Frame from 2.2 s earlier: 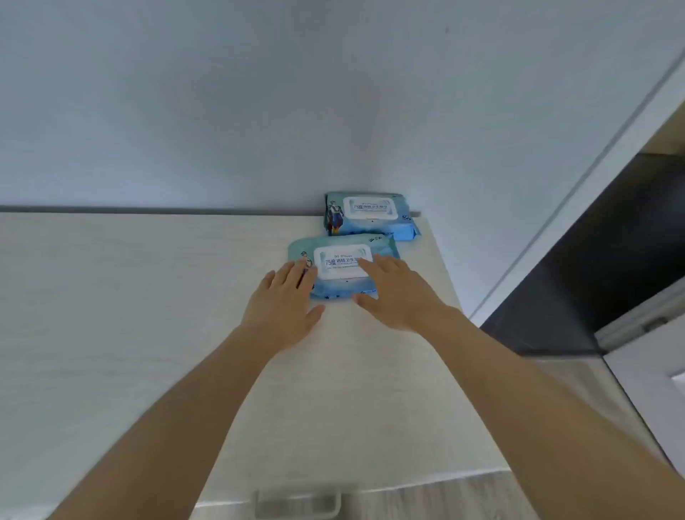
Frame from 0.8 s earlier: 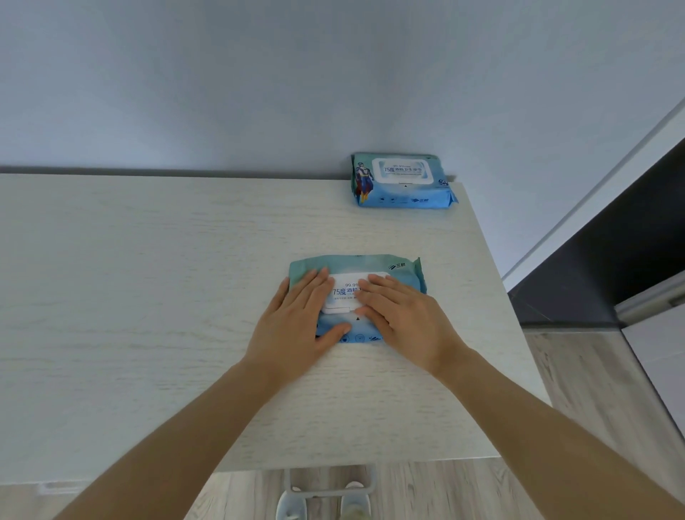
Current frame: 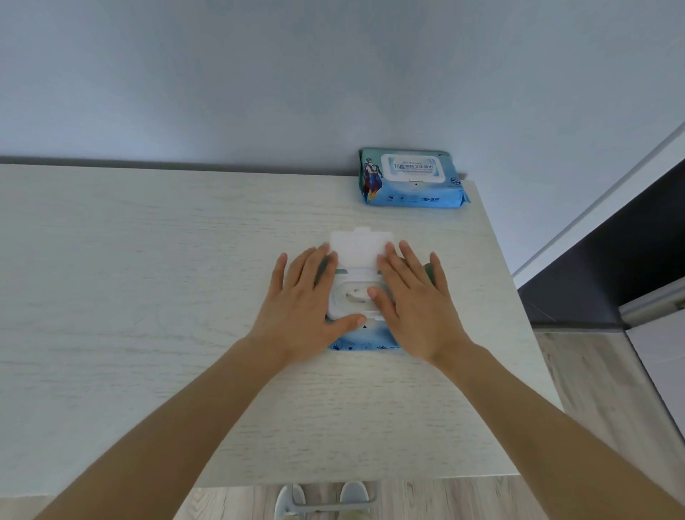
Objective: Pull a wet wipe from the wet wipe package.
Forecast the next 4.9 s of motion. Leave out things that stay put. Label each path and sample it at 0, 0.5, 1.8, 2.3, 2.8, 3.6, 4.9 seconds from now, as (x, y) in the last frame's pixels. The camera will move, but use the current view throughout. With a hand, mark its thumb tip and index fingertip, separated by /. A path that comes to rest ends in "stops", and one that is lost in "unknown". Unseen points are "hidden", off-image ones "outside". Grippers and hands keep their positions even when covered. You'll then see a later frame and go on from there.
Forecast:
white wet wipe: hidden hidden (353, 294) (353, 294) (355, 295) (405, 238) (427, 329)
left hand: (361, 315)/(329, 240) (366, 316)/(344, 252) (367, 309)/(344, 253) (368, 308)/(343, 253) (368, 308)/(343, 253) (365, 307)/(342, 250) (373, 343)/(358, 303)
right hand: (373, 286)/(377, 250) (359, 293)/(363, 297) (360, 299)/(361, 288) (360, 291)/(360, 290) (363, 305)/(366, 295) (397, 206)/(398, 206) (409, 284)/(409, 280)

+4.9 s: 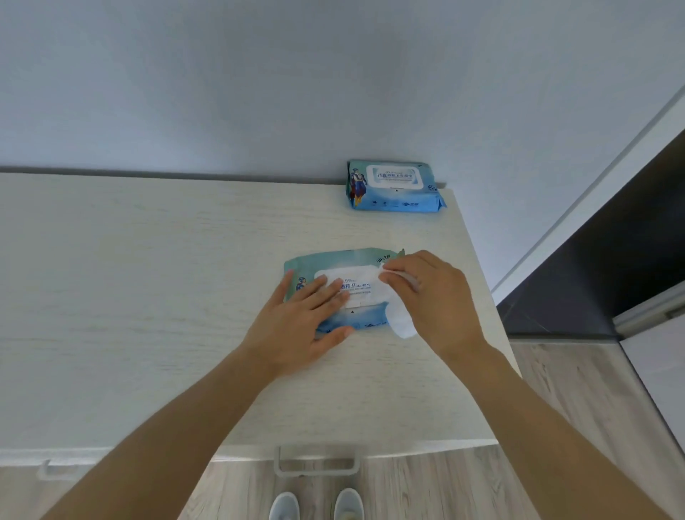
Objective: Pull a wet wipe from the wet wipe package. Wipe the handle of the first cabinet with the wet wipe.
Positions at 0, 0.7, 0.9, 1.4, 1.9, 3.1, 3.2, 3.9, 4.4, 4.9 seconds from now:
white wet wipe: (399, 310) (357, 310) (339, 371) (332, 372) (326, 377) (370, 473) (376, 473) (376, 470) (366, 481) (353, 481)
left hand: (352, 321)/(343, 294) (333, 294)/(327, 286) (326, 358)/(321, 354) (298, 369)/(294, 348) (294, 366)/(284, 341) (286, 483)/(272, 418) (285, 480)/(266, 426) (295, 434)/(252, 424) (295, 437)/(246, 428) (300, 439)/(258, 435)
right hand: (384, 271)/(384, 268) (360, 291)/(357, 280) (343, 359)/(342, 352) (356, 386)/(348, 374) (341, 394)/(331, 359) (361, 458)/(354, 445) (367, 459)/(360, 450) (369, 455)/(364, 460) (365, 468)/(363, 474) (362, 466)/(364, 478)

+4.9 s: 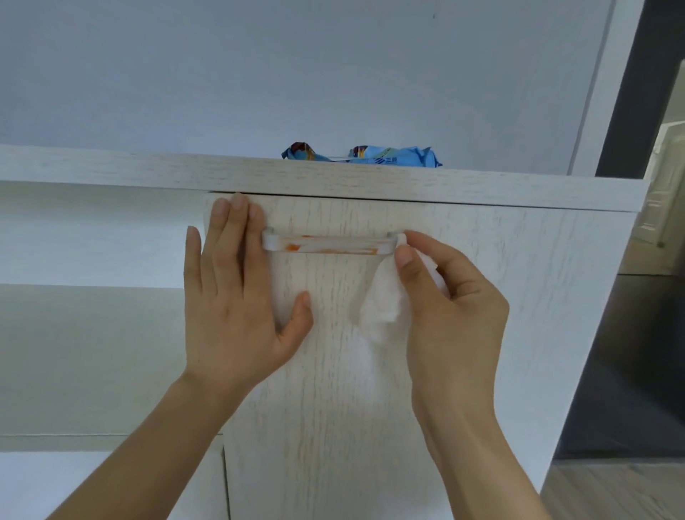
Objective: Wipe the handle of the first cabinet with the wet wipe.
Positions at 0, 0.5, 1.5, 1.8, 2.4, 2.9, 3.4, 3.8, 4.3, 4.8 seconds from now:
white wet wipe: (393, 287) (414, 287) (399, 281) (397, 275) (380, 271) (379, 275) (365, 266) (352, 270) stops
right hand: (403, 246)/(409, 227) (416, 250)/(417, 242) (393, 251)/(402, 231) (405, 252)/(397, 237) (382, 247)/(376, 235) (375, 249)/(374, 230) (373, 241)/(370, 227) (360, 243)/(355, 234) (355, 239)/(350, 225) (350, 243)/(343, 231)

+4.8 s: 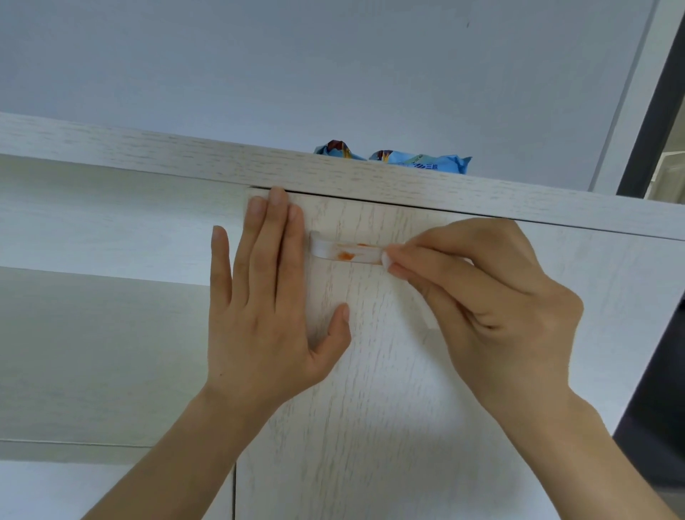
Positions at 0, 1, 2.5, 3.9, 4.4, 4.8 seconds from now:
white wet wipe: (407, 283) (401, 278) (364, 282) (365, 297) (336, 284) (369, 282)
left hand: (339, 285)/(282, 202) (340, 286)/(286, 203) (326, 281)/(285, 203) (321, 293)/(286, 214) (318, 291)/(279, 216) (319, 294)/(279, 215)
right hand: (407, 255)/(401, 242) (412, 261)/(408, 245) (366, 254)/(363, 236) (362, 250)/(357, 233) (338, 251)/(337, 237) (374, 229)/(371, 215)

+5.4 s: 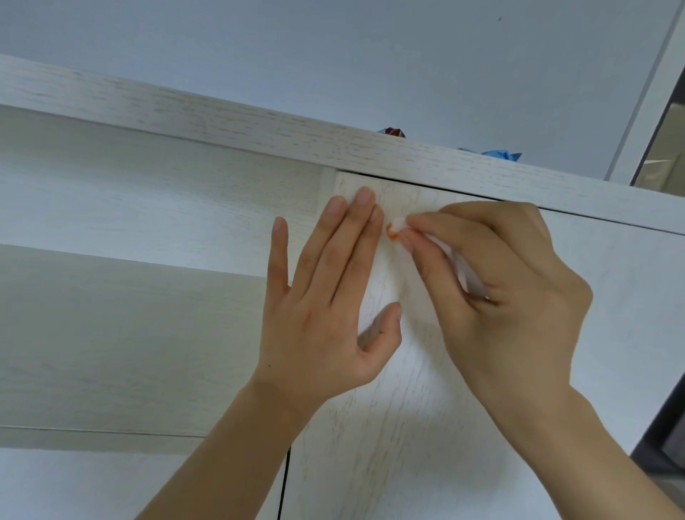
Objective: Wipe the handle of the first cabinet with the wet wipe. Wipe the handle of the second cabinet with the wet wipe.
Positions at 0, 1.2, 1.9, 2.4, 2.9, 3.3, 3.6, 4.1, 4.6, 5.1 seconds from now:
white wet wipe: (447, 261) (524, 287) (562, 311) (370, 323) (176, 373) (17, 371) outside outside outside outside
left hand: (391, 283)/(364, 207) (392, 284)/(359, 202) (392, 285)/(359, 201) (308, 333)/(301, 270) (46, 429)/(40, 397) outside outside outside outside outside
right hand: (416, 228)/(415, 217) (514, 252)/(531, 234) (564, 274)/(583, 257) (365, 304)/(364, 298) (160, 357)/(167, 346) outside/(0, 352) outside outside outside outside

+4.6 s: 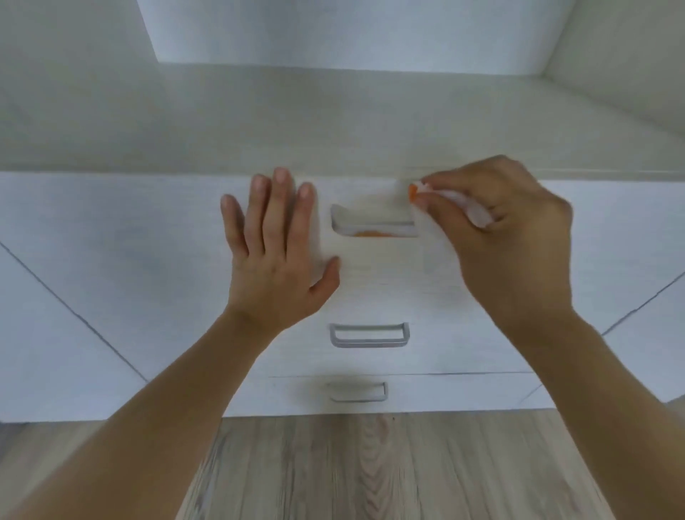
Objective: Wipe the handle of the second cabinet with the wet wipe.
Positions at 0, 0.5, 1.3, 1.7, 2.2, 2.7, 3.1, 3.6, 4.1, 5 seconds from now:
white wet wipe: (439, 228) (482, 245) (441, 253) (456, 250) (442, 257) (412, 237) (411, 237) (398, 235) (387, 236) (368, 235)
left hand: (332, 243)/(299, 178) (336, 243)/(298, 179) (344, 241)/(291, 181) (347, 241)/(295, 181) (347, 241)/(294, 180) (344, 241)/(294, 180) (346, 242)/(296, 182) (333, 246)/(307, 187) stops
right hand: (427, 187)/(428, 185) (473, 211)/(468, 212) (448, 233)/(456, 218) (460, 238)/(467, 225) (451, 229)/(460, 212) (427, 233)/(424, 224) (426, 228)/(422, 222) (409, 229)/(407, 222) (400, 230)/(400, 220) (381, 229)/(381, 221)

